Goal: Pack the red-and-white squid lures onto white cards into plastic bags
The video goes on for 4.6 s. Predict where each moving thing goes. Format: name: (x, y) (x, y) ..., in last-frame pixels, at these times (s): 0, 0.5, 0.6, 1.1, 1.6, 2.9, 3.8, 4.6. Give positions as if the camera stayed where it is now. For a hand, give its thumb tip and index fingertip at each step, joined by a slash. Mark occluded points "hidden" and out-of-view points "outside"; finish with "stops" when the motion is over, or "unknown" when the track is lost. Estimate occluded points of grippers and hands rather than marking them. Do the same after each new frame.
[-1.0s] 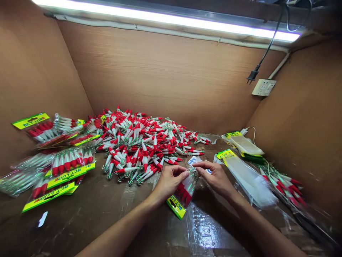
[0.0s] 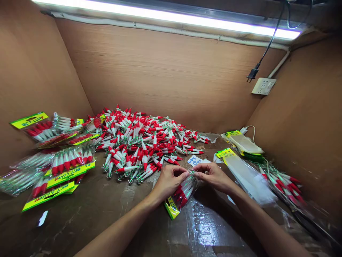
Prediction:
clear bag of lures with yellow header: (181, 194) (181, 193) (181, 193) (181, 196) (177, 199) (187, 188) (184, 197) (185, 204)
right hand: (194, 174)/(191, 173) (196, 172)/(193, 172) (196, 172)/(194, 171) (194, 173)/(190, 174) (197, 166)/(198, 154) (190, 173)/(191, 177) (191, 170)/(189, 173) (191, 173)/(190, 173)

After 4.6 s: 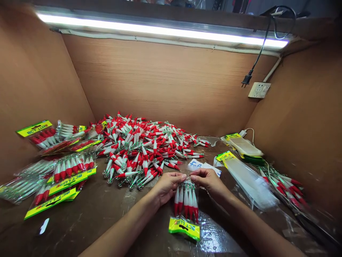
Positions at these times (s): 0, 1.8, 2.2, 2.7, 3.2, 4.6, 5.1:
clear bag of lures with yellow header: (186, 208) (195, 209) (195, 211) (195, 220) (188, 213) (190, 219) (194, 220)
left hand: (188, 176)/(186, 177) (190, 171)/(190, 169) (194, 176)/(192, 175) (191, 187)/(191, 187) (186, 184)/(185, 186) (185, 198)/(183, 181) (188, 191)/(187, 184)

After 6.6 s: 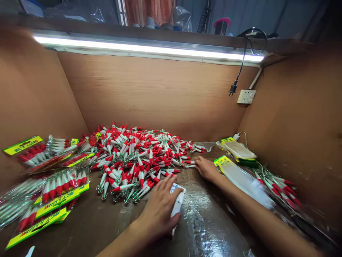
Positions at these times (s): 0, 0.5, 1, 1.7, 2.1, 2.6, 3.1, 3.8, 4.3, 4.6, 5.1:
folded white card with blue lettering: (177, 200) (176, 196) (174, 200) (182, 196) (183, 197) (182, 196) (182, 196) (180, 197) (182, 196) stops
red-and-white squid lure: (190, 166) (190, 185) (188, 193) (183, 206) (183, 206) (183, 206) (183, 206) (183, 206) (183, 206) (183, 206) (193, 193)
red-and-white squid lure: hidden (194, 163) (194, 163) (189, 158) (191, 169) (190, 174) (189, 174) (229, 156) (288, 180) hidden hidden
left hand: (182, 219)/(183, 198) (171, 206)/(174, 179) (172, 212)/(177, 181) (173, 212)/(176, 180) (173, 212)/(177, 180) (174, 211)/(177, 179) (174, 212)/(177, 181) (172, 208)/(178, 180) (174, 207)/(179, 180) (176, 211)/(181, 182) (173, 212)/(177, 181)
right hand: (197, 166)/(197, 166) (197, 187)/(193, 186) (182, 207)/(182, 208) (192, 161)/(188, 159) (201, 170)/(200, 165) (199, 176)/(198, 172) (198, 178)/(197, 174) (240, 162)/(237, 158) (290, 180)/(287, 178) (208, 199)/(202, 196) (202, 189)/(203, 194)

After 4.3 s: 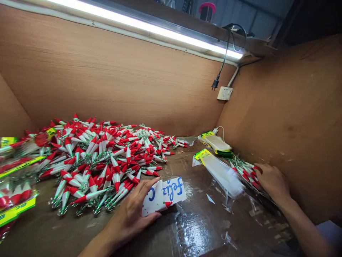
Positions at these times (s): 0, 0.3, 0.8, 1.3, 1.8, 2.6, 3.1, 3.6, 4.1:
folded white card with blue lettering: (164, 196) (166, 198) (163, 197) (162, 197) (162, 200) (159, 205) (164, 206) (163, 203) (163, 202)
red-and-white squid lure: (167, 205) (167, 205) (175, 191) (174, 194) (169, 201) (168, 217) (164, 212) stops
left hand: (155, 210)/(160, 180) (157, 214)/(163, 182) (154, 216)/(158, 181) (153, 214)/(157, 180) (155, 214)/(162, 181) (156, 224)/(164, 186) (153, 230)/(161, 188) (152, 227)/(160, 187) (153, 225)/(159, 185)
right hand: (256, 167)/(253, 166) (190, 195)/(185, 193) (184, 186)/(186, 190) (184, 185)/(187, 193) (177, 200)/(176, 200) (173, 217)/(172, 216) (185, 147)/(184, 145) (182, 142)/(183, 140) unknown

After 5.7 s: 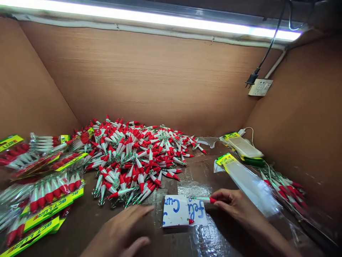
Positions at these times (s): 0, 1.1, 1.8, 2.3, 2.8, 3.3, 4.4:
folded white card with blue lettering: (184, 211) (181, 209) (181, 207) (172, 209) (178, 209) (176, 208) (161, 220)
red-and-white squid lure: (205, 199) (189, 213) stops
red-and-white squid lure: (201, 148) (200, 149) (199, 180) (185, 207) stops
red-and-white squid lure: hidden hidden hidden hidden hidden (198, 150) (174, 196)
left hand: (144, 241)/(152, 213) (168, 226)/(175, 189) (170, 224)/(175, 189) (170, 222)/(173, 185) (167, 226)/(173, 187) (167, 226)/(173, 188) (170, 201)/(171, 184)
right hand: (214, 202)/(211, 201) (199, 149)/(200, 149) (205, 187)/(203, 186) (184, 206)/(183, 210) (202, 144)/(197, 143) (204, 150)/(201, 150) (181, 202)/(177, 199)

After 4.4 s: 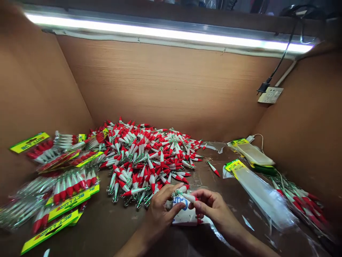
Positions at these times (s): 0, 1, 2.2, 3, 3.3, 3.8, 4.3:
folded white card with blue lettering: (186, 213) (186, 213) (186, 213) (191, 210) (196, 210) stops
red-and-white squid lure: (187, 197) (187, 209) (201, 188) (198, 202) (201, 204) stops
red-and-white squid lure: (213, 168) (213, 168) (213, 168) (213, 168) (213, 168) (214, 171) (212, 180)
left hand: (183, 202)/(184, 185) (180, 208)/(184, 199) (178, 190)/(176, 184) (181, 232)/(186, 196) (182, 230)/(187, 195) (181, 227)/(187, 193) (182, 227)/(187, 190)
right hand: (194, 203)/(189, 200) (195, 215)/(189, 209) (207, 194)/(206, 187) (198, 203)/(196, 203) (204, 191)/(200, 189) (218, 175)/(217, 176) (216, 185)/(214, 190)

